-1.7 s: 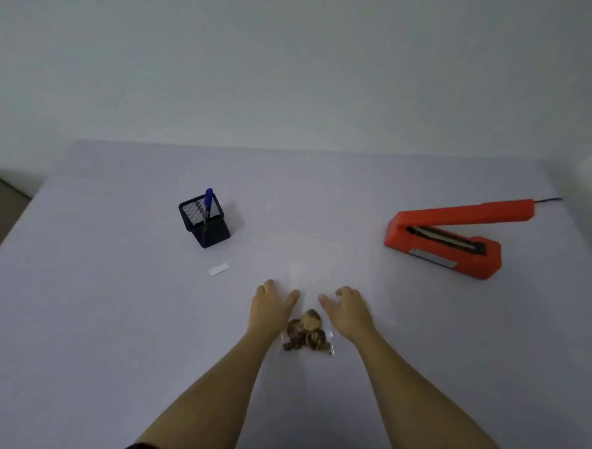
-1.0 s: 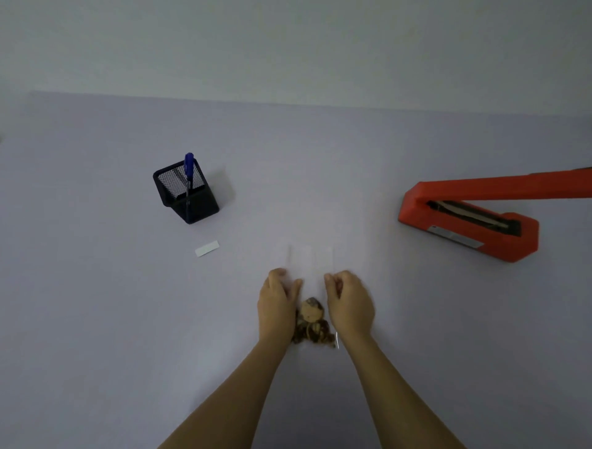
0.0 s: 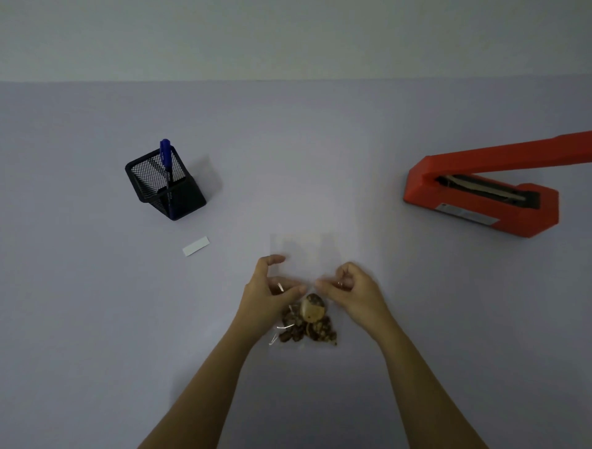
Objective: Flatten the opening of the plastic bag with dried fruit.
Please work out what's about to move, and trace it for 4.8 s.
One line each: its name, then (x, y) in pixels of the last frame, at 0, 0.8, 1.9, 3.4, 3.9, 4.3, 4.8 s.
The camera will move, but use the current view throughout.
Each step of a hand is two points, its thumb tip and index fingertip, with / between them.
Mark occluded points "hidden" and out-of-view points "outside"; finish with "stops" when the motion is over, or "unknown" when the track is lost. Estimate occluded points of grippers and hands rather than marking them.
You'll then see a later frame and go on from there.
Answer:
left hand: (305, 286)/(287, 260) (302, 299)/(301, 287) (302, 287)/(304, 284) (299, 275)/(294, 279) (286, 286)/(296, 281) (294, 284)/(298, 244) (288, 291)/(293, 270)
right hand: (315, 283)/(334, 285) (314, 286)/(320, 285) (316, 283)/(315, 278) (318, 279)/(320, 286) (319, 278)/(317, 283) (317, 275)/(314, 251) (320, 278)/(312, 270)

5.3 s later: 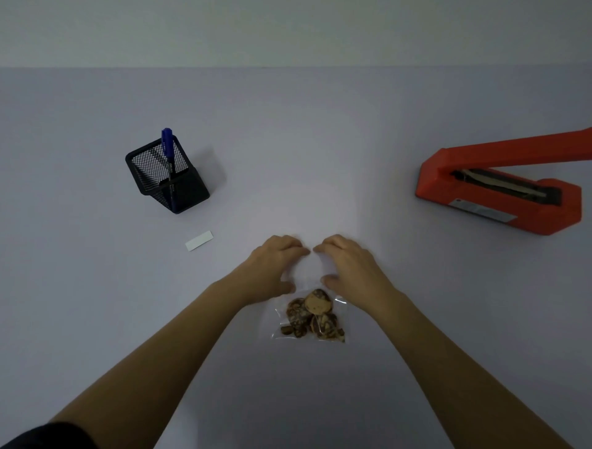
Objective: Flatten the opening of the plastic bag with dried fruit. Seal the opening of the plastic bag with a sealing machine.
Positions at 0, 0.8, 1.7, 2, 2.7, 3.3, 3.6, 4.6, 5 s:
clear plastic bag of dried fruit: (310, 294) (310, 294) (311, 294) (311, 293) (314, 294) (397, 275) (473, 270) (507, 242) (512, 232)
left hand: (299, 284)/(309, 244) (298, 283)/(309, 250) (296, 284)/(307, 253) (296, 284)/(294, 231) (295, 282)/(298, 228) (385, 261)/(388, 260) (455, 252)/(454, 253) (478, 227)/(488, 238) (484, 213)/(492, 230)
right hand: (322, 275)/(313, 244) (319, 273)/(315, 246) (319, 272)/(314, 238) (323, 273)/(334, 230) (329, 282)/(350, 250) (414, 263)/(425, 240) (498, 261)/(503, 234) (548, 236)/(547, 228) (553, 229)/(555, 222)

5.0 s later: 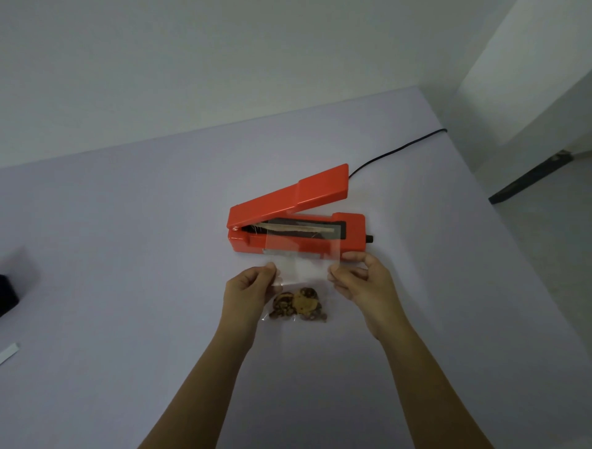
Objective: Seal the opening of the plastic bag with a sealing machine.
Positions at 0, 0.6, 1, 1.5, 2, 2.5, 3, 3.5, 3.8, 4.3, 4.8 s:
clear plastic bag of dried fruit: (300, 276) (293, 279) (293, 284) (293, 287) stops
red heat sealing machine: (297, 218) (297, 218) (297, 218) (297, 218) (297, 230) stops
right hand: (332, 266)/(341, 256) (326, 265)/(346, 264) (330, 262)/(345, 266) (342, 191)/(345, 151) (341, 219)/(345, 188) (347, 232)/(347, 210) (353, 236)/(347, 211) (361, 244)/(347, 211) stops

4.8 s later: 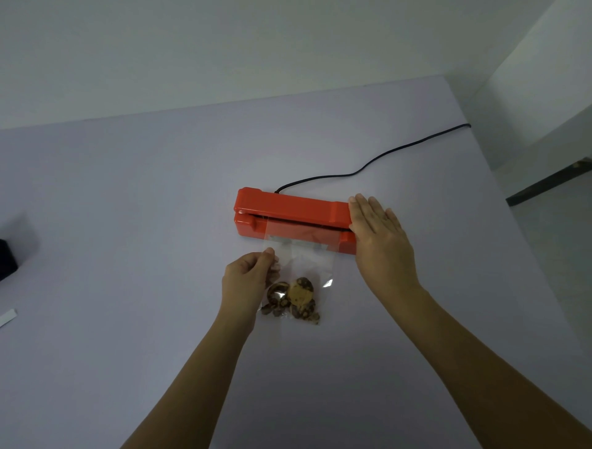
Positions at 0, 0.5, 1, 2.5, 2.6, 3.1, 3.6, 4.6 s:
left hand: (269, 249)/(279, 262) (270, 250)/(280, 261) (270, 250)/(280, 262) (271, 249)/(265, 237) (273, 250)/(270, 224) (273, 249)/(278, 219) (271, 246)/(277, 217) (272, 245)/(281, 215)
right hand: (369, 238)/(360, 201) (366, 236)/(359, 203) (367, 237)/(360, 202) (380, 203)/(381, 206) (357, 244)/(361, 259) (332, 234)/(325, 250) (330, 230)/(325, 238) (320, 228)/(318, 229)

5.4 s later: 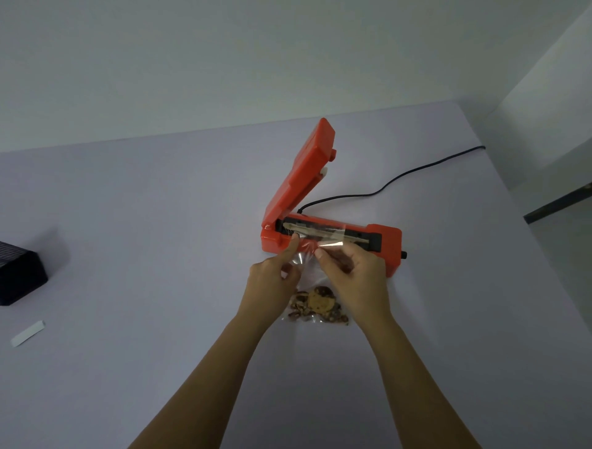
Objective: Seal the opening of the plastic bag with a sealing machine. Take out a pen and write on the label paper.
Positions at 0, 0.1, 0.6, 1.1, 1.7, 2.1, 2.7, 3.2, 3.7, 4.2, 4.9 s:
clear plastic bag of dried fruit: (315, 280) (314, 281) (315, 279) (229, 357) (188, 340) (175, 339) stops
blue marker pen: hidden hidden hidden outside outside outside outside outside outside (51, 221) (38, 285)
left hand: (295, 262)/(297, 231) (296, 262)/(298, 230) (295, 265)/(289, 238) (193, 337)/(193, 340) (158, 317)/(155, 317) (101, 304)/(90, 291) outside outside outside outside outside
right hand: (319, 250)/(317, 242) (316, 252)/(314, 245) (326, 263)/(326, 256) (240, 312)/(239, 310) (211, 299)/(221, 283) (180, 270)/(188, 254) outside outside outside (32, 192)/outside outside

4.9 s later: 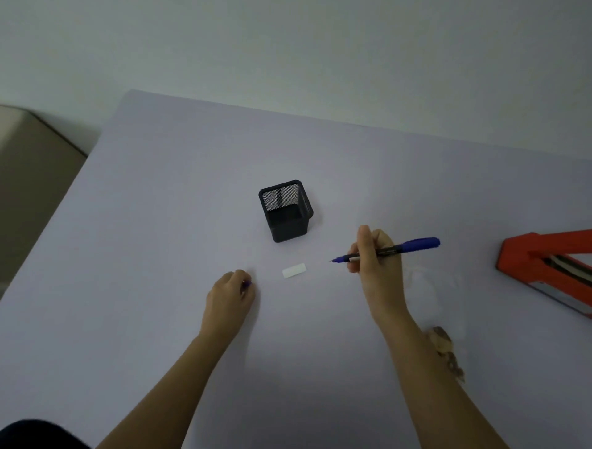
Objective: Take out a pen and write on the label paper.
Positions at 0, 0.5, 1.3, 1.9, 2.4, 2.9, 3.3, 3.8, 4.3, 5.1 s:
blue marker pen: (387, 251) (359, 263) (334, 264) (331, 270) stops
small white paper label: (294, 270) (292, 271) (295, 276) (297, 284) stops
left hand: (250, 284)/(247, 284) (286, 291)/(284, 284) (289, 280)/(288, 281) (288, 292)/(285, 284) stops
right hand: (361, 228)/(353, 249) (316, 247)/(328, 264) (300, 252)/(308, 268) (302, 256)/(314, 276) stops

